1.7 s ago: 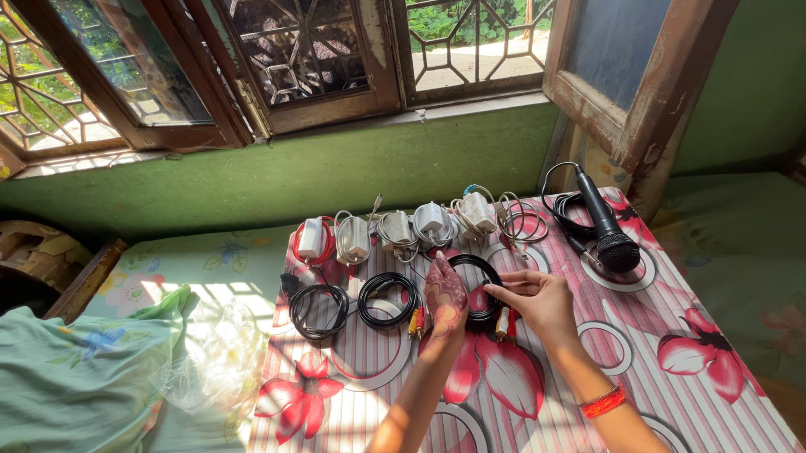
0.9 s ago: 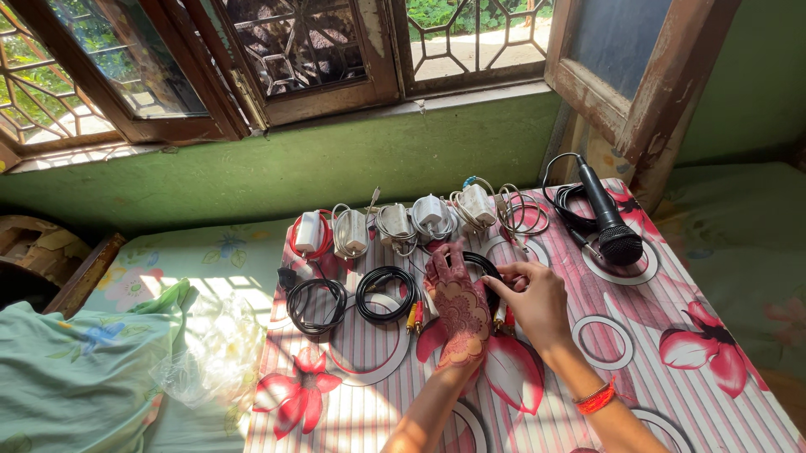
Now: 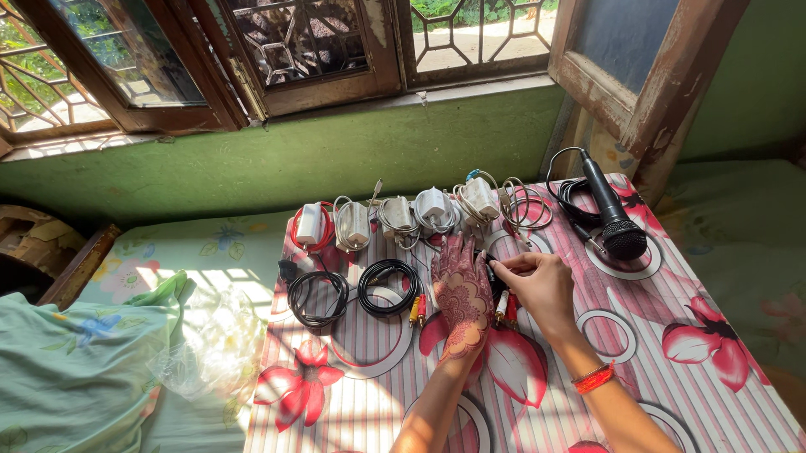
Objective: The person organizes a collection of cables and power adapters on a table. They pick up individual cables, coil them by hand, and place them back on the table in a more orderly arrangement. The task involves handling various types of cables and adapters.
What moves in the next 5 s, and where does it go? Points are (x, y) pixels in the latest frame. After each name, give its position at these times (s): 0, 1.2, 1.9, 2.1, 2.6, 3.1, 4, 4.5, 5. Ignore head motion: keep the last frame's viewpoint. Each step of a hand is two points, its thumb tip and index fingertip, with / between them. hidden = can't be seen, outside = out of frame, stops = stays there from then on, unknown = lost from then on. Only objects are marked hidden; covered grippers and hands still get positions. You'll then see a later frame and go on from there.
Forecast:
left hand: (482, 269)/(470, 241) (494, 277)/(475, 248) (483, 265)/(472, 237) (484, 263)/(474, 236) (485, 267)/(478, 237) (482, 268)/(474, 238) (487, 227)/(482, 215) (488, 224)/(488, 214) (527, 226)/(519, 216)
right hand: (495, 264)/(505, 267) (501, 263)/(504, 263) (497, 276)/(498, 265) (496, 277)/(497, 269) (498, 279)/(497, 269) (499, 281)/(497, 274) (523, 224)/(561, 194) (557, 212)/(559, 209) (573, 217)/(562, 214)

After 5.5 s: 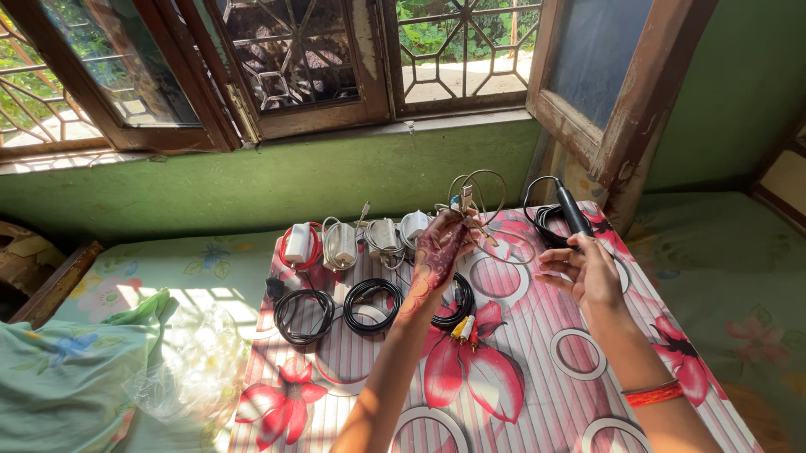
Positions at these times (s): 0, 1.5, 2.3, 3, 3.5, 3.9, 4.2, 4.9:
beige USB cable: (482, 211) (493, 241) (450, 253) (489, 288) (492, 261) (492, 261) (508, 256) (486, 281)
left hand: (468, 222)/(472, 212) (486, 234)/(479, 210) (412, 204)/(434, 231) (430, 253)/(445, 281) (460, 275)/(482, 270) (461, 259)/(468, 276) (454, 263)/(453, 277) (453, 254)/(473, 261)
right hand: (581, 235)/(570, 241) (552, 255)/(533, 246) (484, 291)/(479, 276) (496, 255)/(482, 268) (498, 234)/(491, 234) (503, 236)/(501, 233) (547, 217)/(554, 229) (501, 239)/(482, 241)

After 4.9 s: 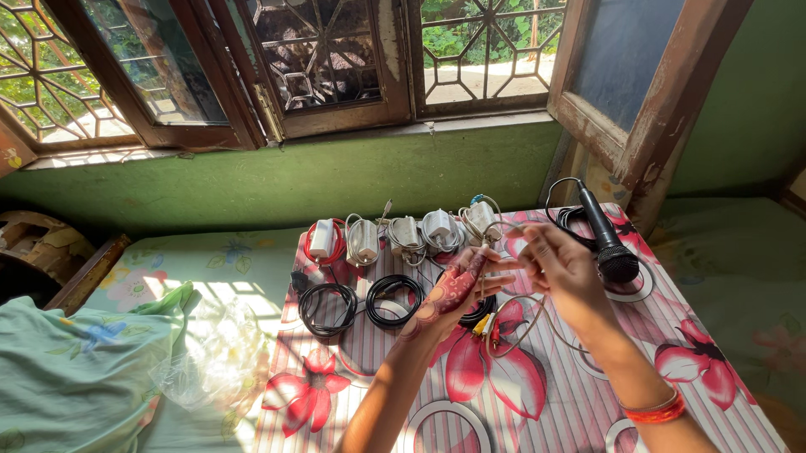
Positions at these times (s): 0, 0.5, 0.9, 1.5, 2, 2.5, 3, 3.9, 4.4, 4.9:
beige USB cable: (514, 279) (503, 282) (501, 288) (487, 282) (466, 275) (483, 282) (467, 247) (435, 239) (439, 248) (388, 229)
left hand: (481, 253)/(500, 260) (477, 249)/(498, 253) (479, 244)/(502, 250) (472, 220)/(486, 233) (442, 235)/(469, 258) (471, 253)/(495, 272) (449, 223)/(485, 213) (398, 193)/(435, 179) (403, 203)/(438, 188) (343, 189)/(371, 173)
right hand: (531, 237)/(511, 239) (532, 251)/(518, 246) (519, 261)/(507, 260) (487, 299)/(484, 310) (518, 280)/(522, 298) (513, 244)/(493, 259) (474, 277)/(450, 289) (489, 296)/(474, 253) (485, 298)/(458, 293) (535, 293)/(528, 283)

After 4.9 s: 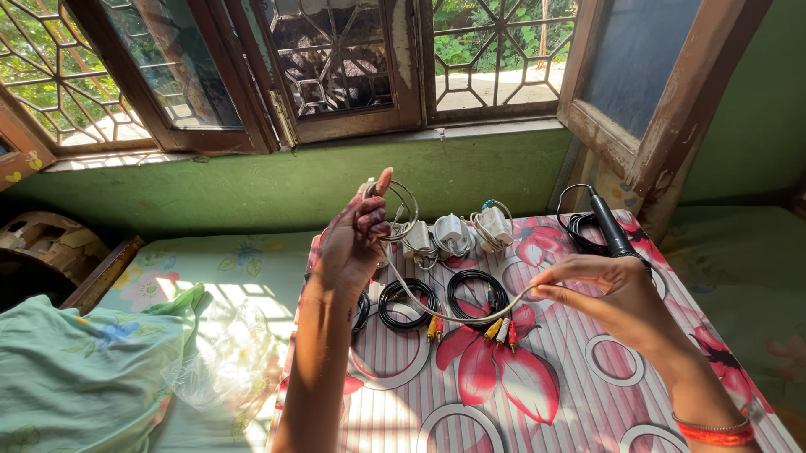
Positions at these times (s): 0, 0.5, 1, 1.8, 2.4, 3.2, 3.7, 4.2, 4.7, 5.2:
beige USB cable: (403, 229) (437, 231) (447, 236) (497, 269) (493, 251) (496, 249) (509, 268) (515, 269) (509, 268) (486, 235)
left hand: (360, 189)/(386, 175) (407, 196)/(439, 184) (416, 192)/(451, 184) (479, 229)/(514, 252) (484, 225)/(512, 229) (465, 216)/(503, 214) (484, 230)/(485, 260) (482, 233)/(493, 247) (493, 225)/(491, 256) (457, 195)/(467, 216)
right hand: (548, 294)/(541, 284) (505, 380)/(466, 284) (523, 299)/(514, 306) (558, 241)/(546, 255) (526, 257)/(512, 255) (546, 247)/(541, 217) (532, 253)/(522, 234) (550, 249)/(538, 268) (547, 242)/(532, 268) (516, 267)/(480, 276)

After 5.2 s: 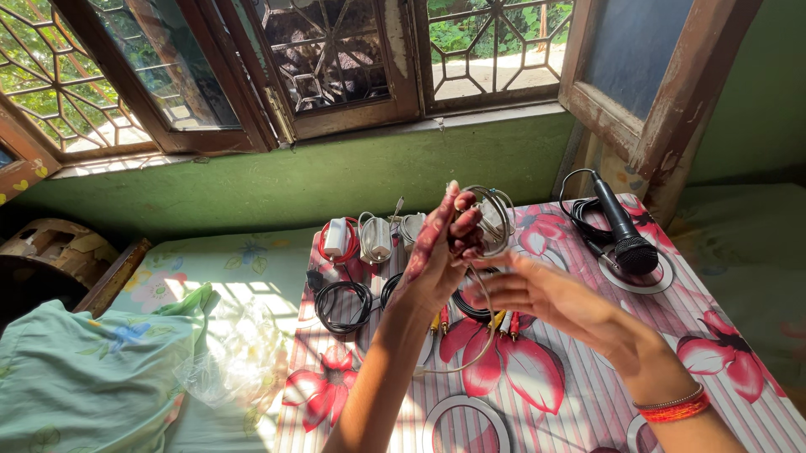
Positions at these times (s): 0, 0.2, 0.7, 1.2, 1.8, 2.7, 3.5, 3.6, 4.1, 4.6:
beige USB cable: (484, 226) (468, 218) (488, 257) (507, 253) (500, 252) (521, 268) (471, 243) (488, 250) (523, 290) (525, 286)
left hand: (452, 187)/(464, 208) (434, 180)/(443, 199) (468, 217)/(477, 246) (501, 239)/(518, 252) (480, 218)/(498, 234) (502, 233)/(506, 259) (438, 218)/(454, 236) (454, 227)/(471, 243) (519, 267)/(518, 288) (516, 238)/(528, 253)
right hand: (515, 258)/(479, 268) (504, 268)/(497, 285) (550, 231)/(529, 250) (544, 236)/(525, 240) (514, 281)/(506, 283) (547, 235)/(548, 265) (504, 268)/(483, 273) (522, 258)/(496, 258) (531, 248)/(526, 280) (525, 254)/(513, 255)

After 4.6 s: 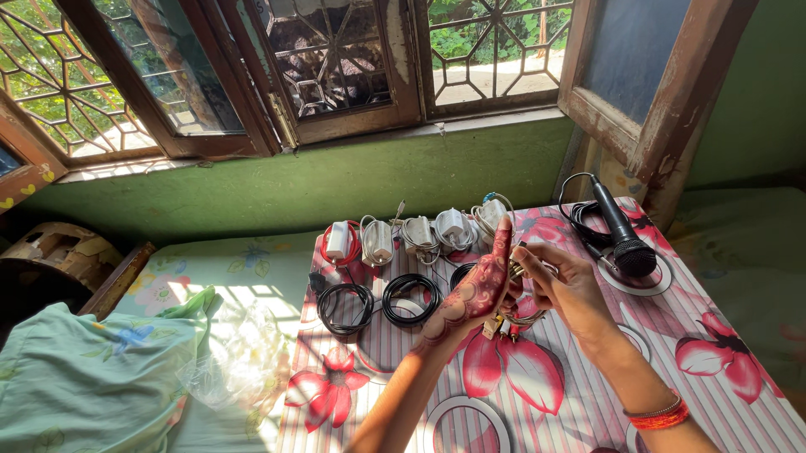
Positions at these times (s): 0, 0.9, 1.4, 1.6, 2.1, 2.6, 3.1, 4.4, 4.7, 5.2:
beige USB cable: (523, 289) (539, 291) (535, 292) (534, 298) (533, 304) (527, 305) (523, 287) (562, 247) (565, 256) (565, 280)
left hand: (514, 241)/(525, 256) (525, 295)/(529, 260) (514, 288)/(520, 279) (514, 298)/(515, 287) (519, 296)/(518, 301) (514, 307)/(526, 297) (509, 289)/(518, 275) (524, 247)/(523, 218) (528, 245)/(545, 240) (523, 278)/(545, 270)
right hand: (522, 258)/(510, 259) (543, 245)/(528, 247) (542, 250)/(526, 254) (538, 257)/(523, 261) (538, 262)/(520, 266) (529, 260)/(511, 265) (517, 254)/(506, 249) (580, 211)/(557, 209) (580, 217)/(560, 219) (576, 239)/(554, 241)

